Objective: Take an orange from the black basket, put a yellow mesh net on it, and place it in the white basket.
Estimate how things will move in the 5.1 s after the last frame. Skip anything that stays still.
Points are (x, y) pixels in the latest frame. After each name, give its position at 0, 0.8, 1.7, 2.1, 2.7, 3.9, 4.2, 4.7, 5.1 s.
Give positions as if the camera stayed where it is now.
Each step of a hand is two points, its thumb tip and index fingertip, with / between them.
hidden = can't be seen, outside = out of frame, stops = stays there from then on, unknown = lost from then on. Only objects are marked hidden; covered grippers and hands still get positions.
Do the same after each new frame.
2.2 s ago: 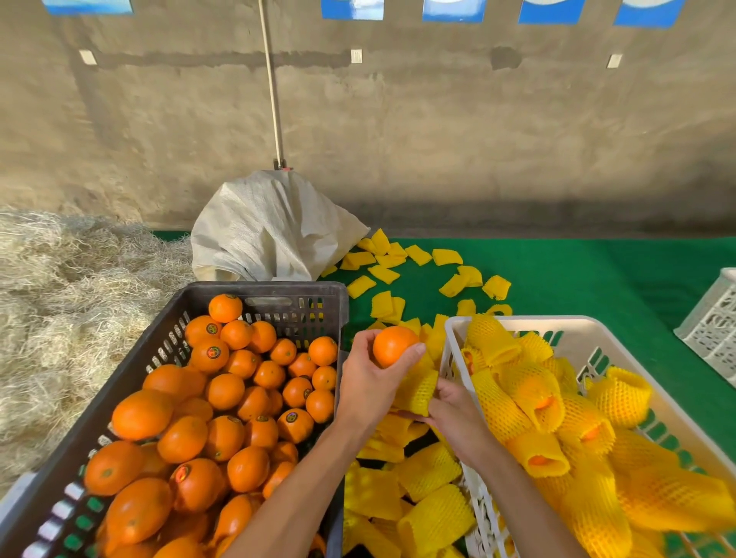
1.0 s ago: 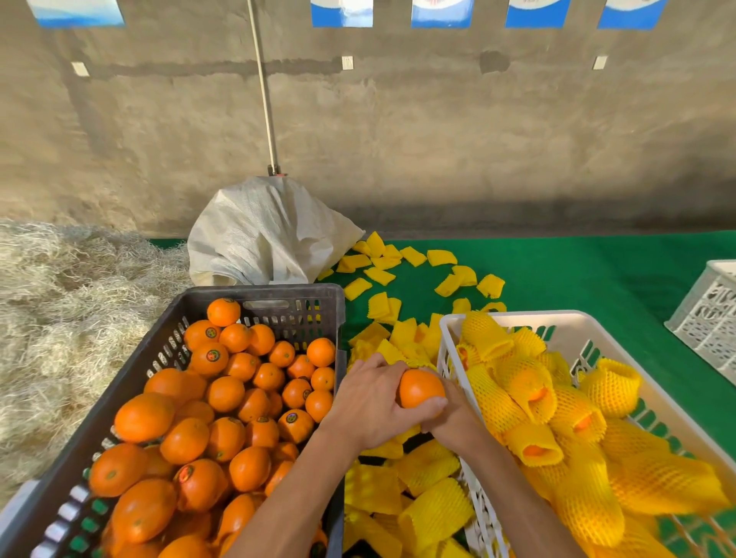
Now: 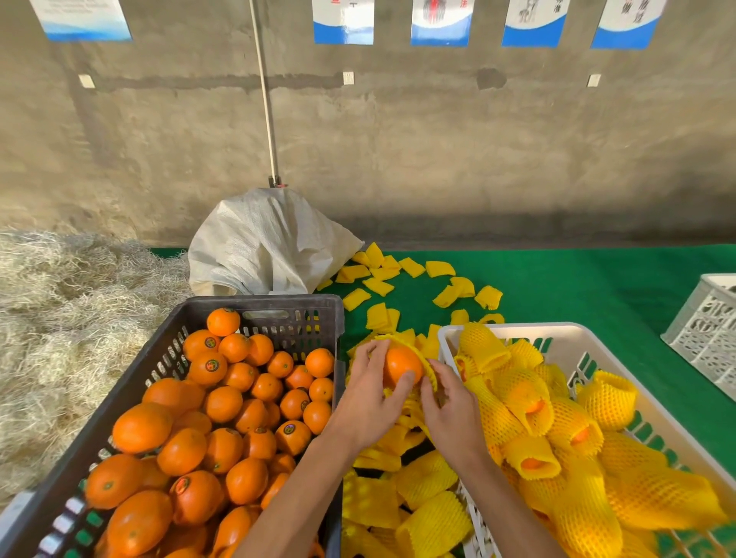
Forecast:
orange: (401, 366) (406, 381) (410, 375) (393, 355) (513, 351) hidden hidden hidden hidden
yellow foam mesh net: (416, 354) (407, 360) (410, 359) (389, 346) (524, 348) (566, 365) stops
orange with sticker: (292, 437) (292, 437) (292, 437) (292, 437) (292, 437) hidden hidden (297, 367) (401, 355)
yellow foam mesh net: hidden hidden hidden hidden hidden hidden (387, 440) (394, 382) (431, 357)
left hand: (414, 371)/(393, 337) (428, 394)/(399, 349) (422, 381)/(393, 342) (404, 355)/(367, 330) (385, 346)/(380, 335) (307, 445)/(298, 413) (308, 442)/(302, 400) (318, 367)/(283, 350) (412, 355)/(400, 339)
right hand: (419, 378)/(425, 356) (420, 383)/(414, 365) (423, 383)/(419, 363) (409, 380)/(407, 363) (497, 371)/(527, 336) (375, 483)/(374, 462) (377, 448)/(379, 443) (397, 391)/(411, 386) (415, 375)/(437, 351)

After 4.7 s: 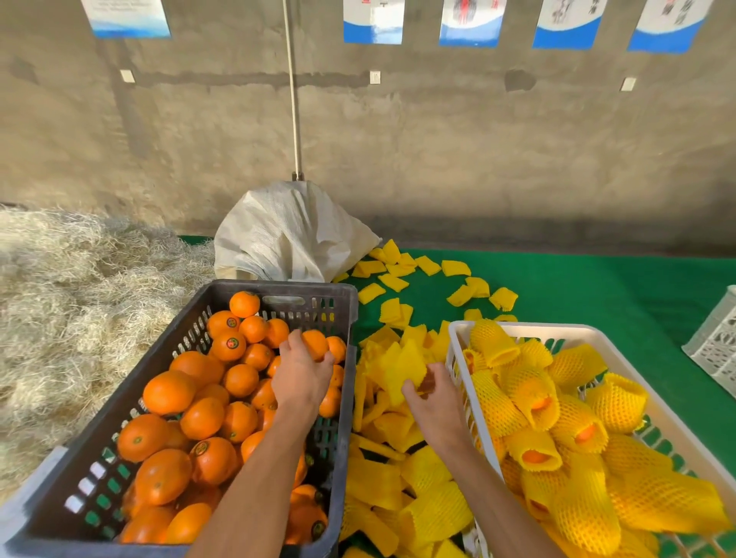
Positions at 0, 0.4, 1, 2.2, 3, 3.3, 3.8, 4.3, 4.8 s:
orange with sticker: (312, 345) (410, 336) (385, 326) (396, 340) (419, 349) (439, 370) (428, 364) (413, 341) (414, 345)
yellow foam mesh net: (403, 368) (440, 345) (415, 357) (421, 375) (423, 389) (414, 400) (420, 397) (433, 377) (436, 353)
left hand: (330, 350)/(299, 332) (420, 340)/(410, 326) (383, 319)/(394, 324) (404, 333)/(404, 334) (435, 360)/(425, 355) (447, 372)/(442, 374) (431, 350)/(422, 378) (432, 355)/(405, 342) (430, 364)/(404, 325)
right hand: (405, 377)/(418, 373) (423, 361)/(445, 340) (443, 359)/(435, 361) (412, 374)/(405, 356) (413, 392)/(435, 359) (411, 401)/(419, 384) (420, 396)/(422, 387) (424, 374)/(426, 351) (429, 363)/(442, 329)

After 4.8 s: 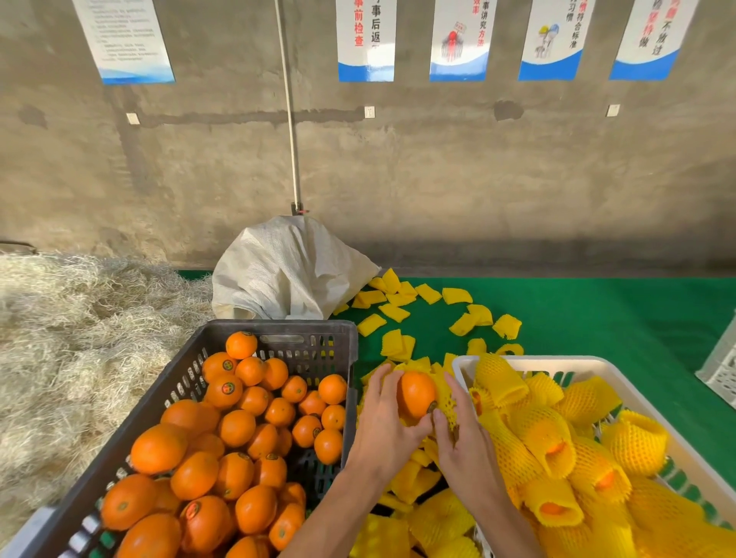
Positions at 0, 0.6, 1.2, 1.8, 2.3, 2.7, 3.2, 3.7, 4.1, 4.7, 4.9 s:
orange with sticker: (416, 395) (431, 410) (450, 406) (435, 415) (428, 416) (428, 421) (437, 422) (428, 408) (400, 396) (459, 397) (545, 384)
yellow foam mesh net: (440, 397) (444, 436) (443, 428) (432, 398) (424, 397) (419, 400) (435, 407) (427, 388) (406, 384) (458, 394) (544, 381)
left hand: (435, 410)/(406, 367) (442, 439)/(433, 381) (426, 401)/(437, 399) (405, 415)/(407, 405) (397, 396)/(400, 407) (388, 386)/(397, 405) (435, 404)/(417, 417) (449, 421)/(415, 378) (423, 394)/(390, 372) (449, 426)/(421, 365) (431, 404)/(418, 374)
right hand: (433, 409)/(446, 371) (452, 402)/(439, 394) (453, 403)/(458, 384) (419, 428)/(445, 389) (416, 428)/(438, 394) (407, 428)/(438, 397) (416, 421)/(437, 388) (454, 405)/(432, 401) (437, 413)/(433, 411) (444, 411)/(480, 371) (510, 414)/(558, 375)

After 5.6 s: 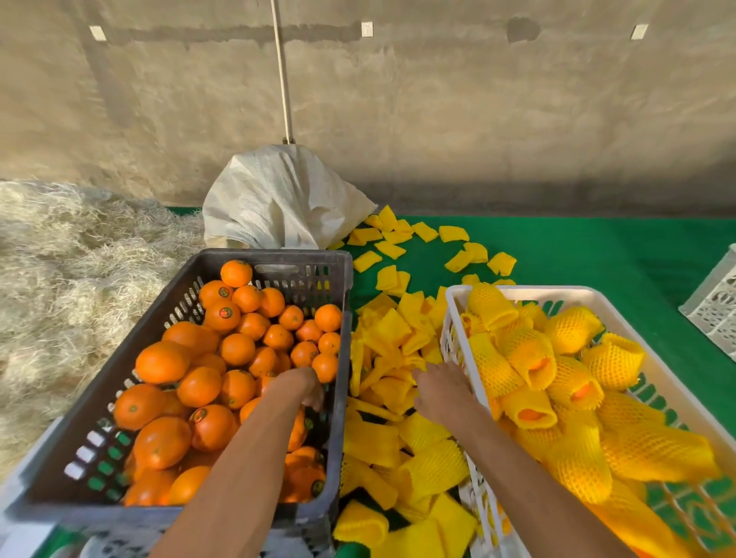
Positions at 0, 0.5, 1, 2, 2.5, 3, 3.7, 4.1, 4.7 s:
orange with sticker: hidden hidden (319, 326) (401, 323) (430, 342) (418, 331) (404, 325) (411, 333) (415, 329)
yellow foam mesh net: hidden hidden hidden (407, 355) (409, 363) (401, 350) (417, 314) (413, 317) (417, 312)
left hand: (313, 397)/(307, 389) (304, 432)/(302, 387) (333, 337)/(311, 312) (401, 306)/(403, 306) (433, 331)/(436, 334) (420, 309)/(416, 336) (423, 326)/(397, 310) (432, 341)/(410, 324) (437, 337)/(415, 312)
right hand: (425, 393)/(423, 376) (436, 406)/(425, 369) (432, 401)/(433, 394) (389, 363)/(420, 319) (414, 358)/(415, 347) (405, 347)/(416, 318) (424, 335)/(430, 311) (438, 330)/(429, 327) (436, 327)/(437, 315)

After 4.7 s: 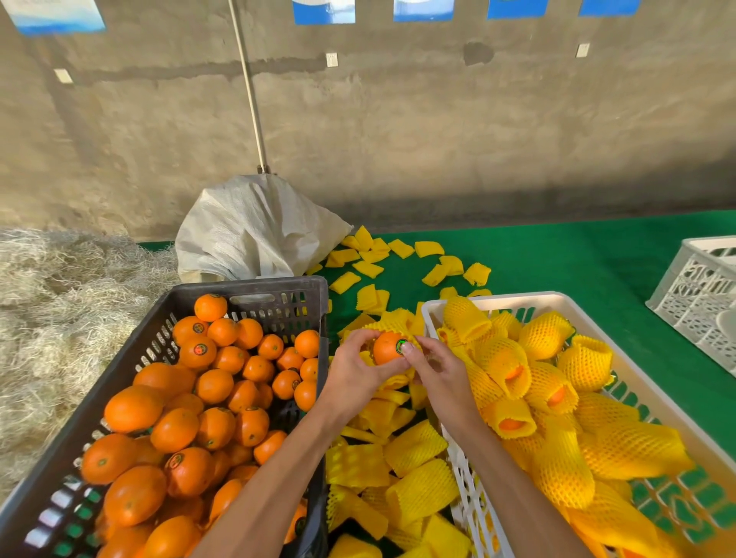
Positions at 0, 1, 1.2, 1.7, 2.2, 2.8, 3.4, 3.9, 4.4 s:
orange with sticker: (390, 349) (394, 367) (382, 360) (363, 348) (397, 334) (397, 333) (393, 337) (387, 354) (365, 339)
yellow foam mesh net: (391, 331) (403, 351) (399, 351) (383, 342) (399, 331) (402, 327) (396, 330) (395, 334) (384, 330)
left hand: (410, 355)/(389, 331) (412, 362)/(401, 361) (400, 349)/(390, 360) (368, 362)/(372, 359) (385, 346)/(401, 350) (393, 339)/(397, 351) (401, 350)/(387, 343) (399, 346)/(387, 351) (371, 347)/(369, 337)
right hand: (410, 345)/(411, 332) (419, 353)/(420, 344) (419, 351)/(417, 345) (382, 369)/(383, 357) (407, 344)/(382, 351) (413, 350)/(402, 375) (405, 362)/(407, 376) (408, 359)/(406, 359) (396, 363)/(411, 336)

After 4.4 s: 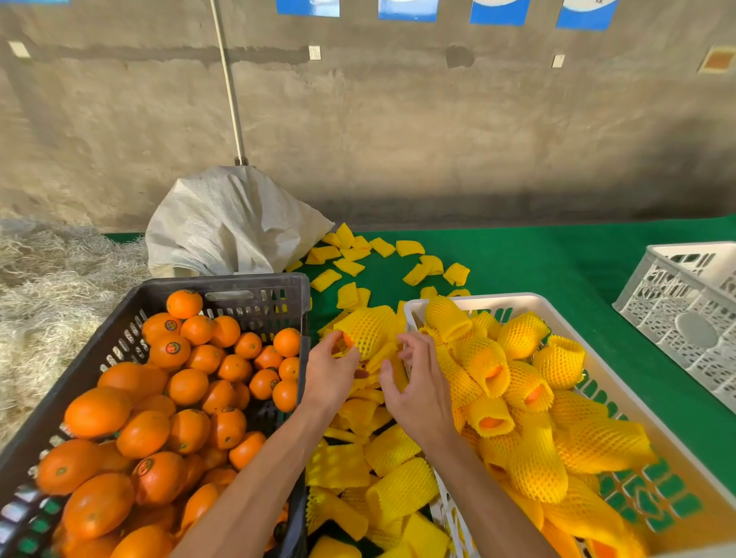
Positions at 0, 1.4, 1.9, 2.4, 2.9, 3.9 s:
orange with sticker: (348, 338) (488, 315) stops
yellow foam mesh net: (368, 329) (490, 324) stops
orange: hidden hidden (273, 331) (340, 327) (340, 327) (378, 360)
yellow foam mesh net: hidden hidden hidden (363, 366) (364, 350) (369, 389)
right hand: (380, 363)/(395, 335) (354, 483)/(349, 459) (345, 457)/(353, 436) (351, 378)/(363, 367) (375, 343)/(367, 333) (374, 363)/(372, 355)

